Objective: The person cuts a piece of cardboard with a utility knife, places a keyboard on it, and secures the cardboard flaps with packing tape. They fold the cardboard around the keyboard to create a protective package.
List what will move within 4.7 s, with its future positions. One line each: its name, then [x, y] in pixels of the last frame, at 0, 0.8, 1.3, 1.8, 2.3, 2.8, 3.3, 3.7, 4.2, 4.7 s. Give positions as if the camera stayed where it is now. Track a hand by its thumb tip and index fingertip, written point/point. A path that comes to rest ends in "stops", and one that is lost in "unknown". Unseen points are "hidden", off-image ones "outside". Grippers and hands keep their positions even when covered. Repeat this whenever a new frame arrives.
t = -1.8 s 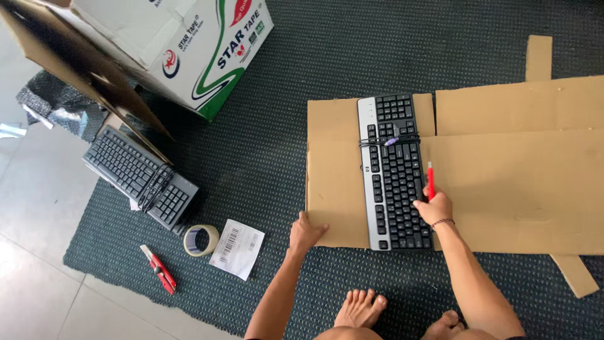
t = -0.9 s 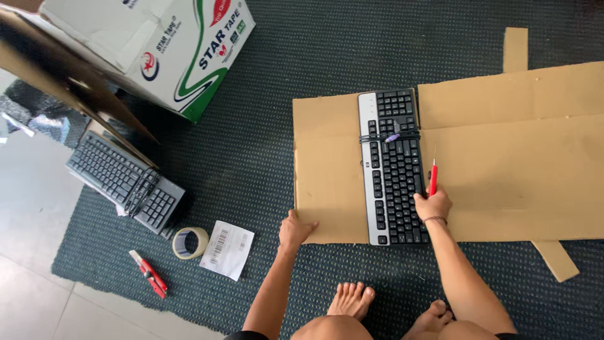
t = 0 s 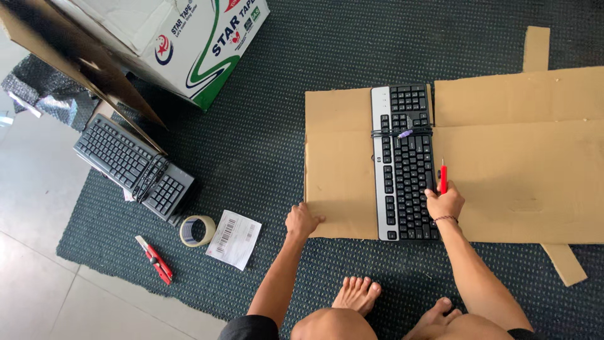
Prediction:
red utility knife: [444, 179] [410, 136] hidden hidden hidden hidden hidden hidden hidden hidden
left hand: [324, 219]/[304, 211] [384, 233]/[377, 179] [385, 233]/[366, 182] [383, 230]/[367, 185] stops
right hand: [425, 187]/[440, 188] [408, 142]/[408, 145] [369, 132]/[374, 101] [368, 129]/[374, 98] [369, 133]/[374, 102] [370, 133]/[373, 102] [370, 134]/[374, 103] [372, 129]/[374, 104] [374, 130]/[375, 105] [375, 135]/[377, 108]

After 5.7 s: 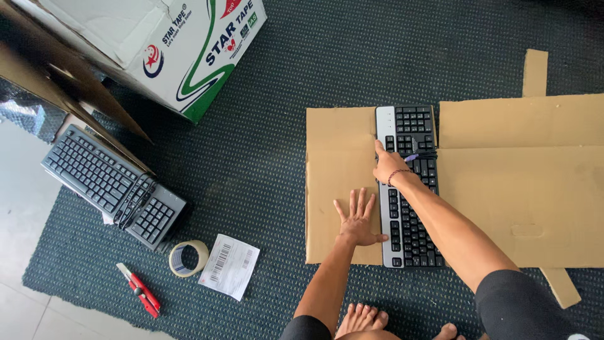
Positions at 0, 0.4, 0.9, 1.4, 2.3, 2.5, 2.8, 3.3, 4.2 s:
red utility knife: hidden hidden hidden hidden [378, 168] [378, 174] [379, 184] [381, 209] [383, 257]
left hand: [387, 242]/[371, 195] [387, 242]/[370, 195] [387, 240]/[370, 193] [386, 241]/[369, 194] [379, 240]/[367, 195] [365, 232]/[364, 190] stops
right hand: [378, 168]/[377, 139] [378, 176]/[378, 148] [377, 179]/[382, 148] [375, 177]/[378, 148] [375, 196]/[380, 167] [375, 200]/[379, 172] [377, 213]/[381, 183] [380, 240]/[382, 208] [384, 294]/[386, 258]

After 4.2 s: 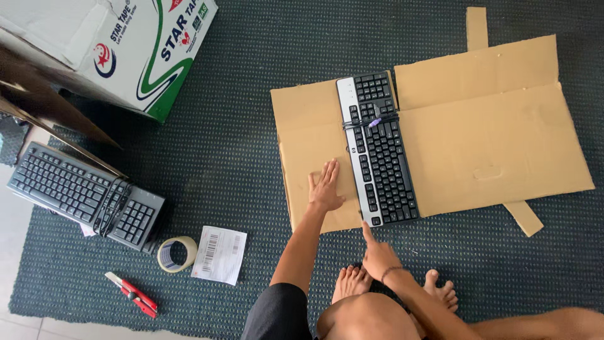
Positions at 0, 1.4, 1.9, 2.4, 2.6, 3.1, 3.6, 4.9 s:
black and silver keyboard: [377, 149] [450, 140] [476, 135] stops
red utility knife: [363, 221] [443, 144] [386, 121] [351, 90] [337, 86] [331, 82] [332, 93] [361, 233]
left hand: [344, 200]/[336, 161] [315, 182]/[294, 164] [322, 167]/[308, 125] [328, 163]/[309, 121] stops
right hand: [368, 255]/[366, 221] [425, 163]/[447, 147] [404, 139]/[381, 127] [353, 108]/[355, 112] [343, 103]/[348, 96] [343, 96]/[344, 96] [343, 107]/[341, 105] [369, 249]/[374, 247]

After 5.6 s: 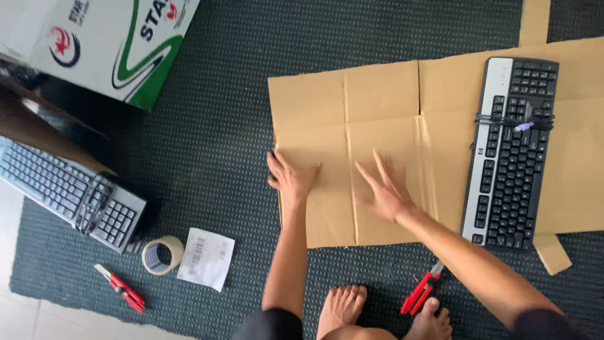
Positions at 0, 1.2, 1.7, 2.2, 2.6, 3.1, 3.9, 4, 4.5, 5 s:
black and silver keyboard: [511, 151] [511, 151] [477, 148] [381, 154] [381, 155] [380, 154] [379, 152] [380, 152] [383, 156] [383, 156]
large flat cardboard sheet: [448, 149] [463, 146] [442, 148] [457, 147] stops
red utility knife: [422, 289] [422, 289] [422, 289] [422, 289] [422, 289] [422, 289] [422, 289] [422, 289] [422, 289] [456, 277]
left hand: [320, 165]/[272, 148] [355, 130]/[340, 96] [339, 129]/[334, 102] [343, 128]/[338, 98] [341, 128]/[337, 101] [338, 126]/[333, 98] [340, 124]/[336, 96] [343, 124]/[337, 96] [345, 123]/[338, 96] [303, 130]/[286, 112]
right hand: [357, 202]/[358, 163] [384, 145]/[396, 131] [437, 161]/[501, 137] [347, 173]/[397, 138] [347, 172]/[397, 139] [345, 166]/[397, 136] [345, 166]/[396, 134] [350, 172]/[396, 132] [442, 295]/[465, 307] [443, 264]/[442, 278]

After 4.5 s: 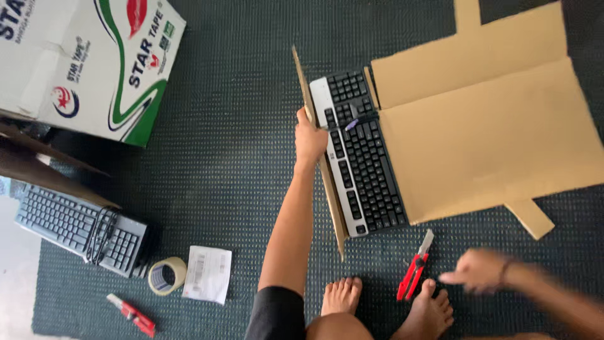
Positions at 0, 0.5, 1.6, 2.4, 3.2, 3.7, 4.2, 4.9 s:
black and silver keyboard: [359, 154] [359, 154] [304, 147] [226, 137] [232, 148] stops
large flat cardboard sheet: [420, 134] [420, 135] [411, 132] [372, 132] [344, 160] [406, 136] [412, 165] [409, 166]
red utility knife: [415, 267] [448, 259] [473, 259] stops
roll of clear packing tape: [167, 276] [167, 276] [167, 276] [167, 276] [167, 276] [171, 264] [234, 201] [333, 213]
left hand: [317, 129]/[307, 107] [282, 142]/[266, 128] [289, 190]/[277, 195] [206, 181]/[201, 177] [204, 273]/[185, 273] [190, 269]/[184, 266] [244, 228]/[231, 213] [316, 221]/[314, 229]
right hand: [439, 278]/[465, 287] [440, 250]/[445, 265] [323, 186]/[331, 164] [348, 223]/[347, 184] outside/[289, 339] [468, 185]/[469, 183] [454, 232]/[450, 229] [375, 248]/[342, 163]

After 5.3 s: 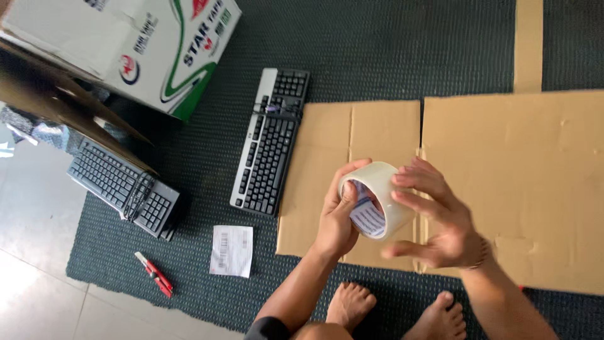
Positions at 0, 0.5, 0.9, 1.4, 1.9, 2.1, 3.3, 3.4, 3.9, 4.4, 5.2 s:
roll of clear packing tape: [376, 199] [370, 219] [360, 222] [360, 229] [362, 233] [363, 233] [347, 226] [347, 224] [355, 211] [388, 197] [438, 170]
left hand: [349, 184]/[365, 165] [359, 223]/[359, 195] [352, 219]/[357, 204] [353, 230]/[363, 213] [357, 223]/[362, 212] [358, 224]/[365, 213] [342, 206]/[348, 186] [341, 203]/[347, 183] [348, 193]/[350, 174] [362, 181]/[383, 184] [417, 166]/[418, 144]
right hand: [390, 247]/[397, 194] [416, 232]/[396, 207] [394, 220]/[381, 221] [406, 232]/[386, 229] [411, 237]/[385, 229] [413, 236]/[387, 228] [388, 230]/[393, 221] [386, 222]/[394, 217] [388, 208]/[400, 207] [410, 184]/[420, 169] [444, 138]/[445, 139]

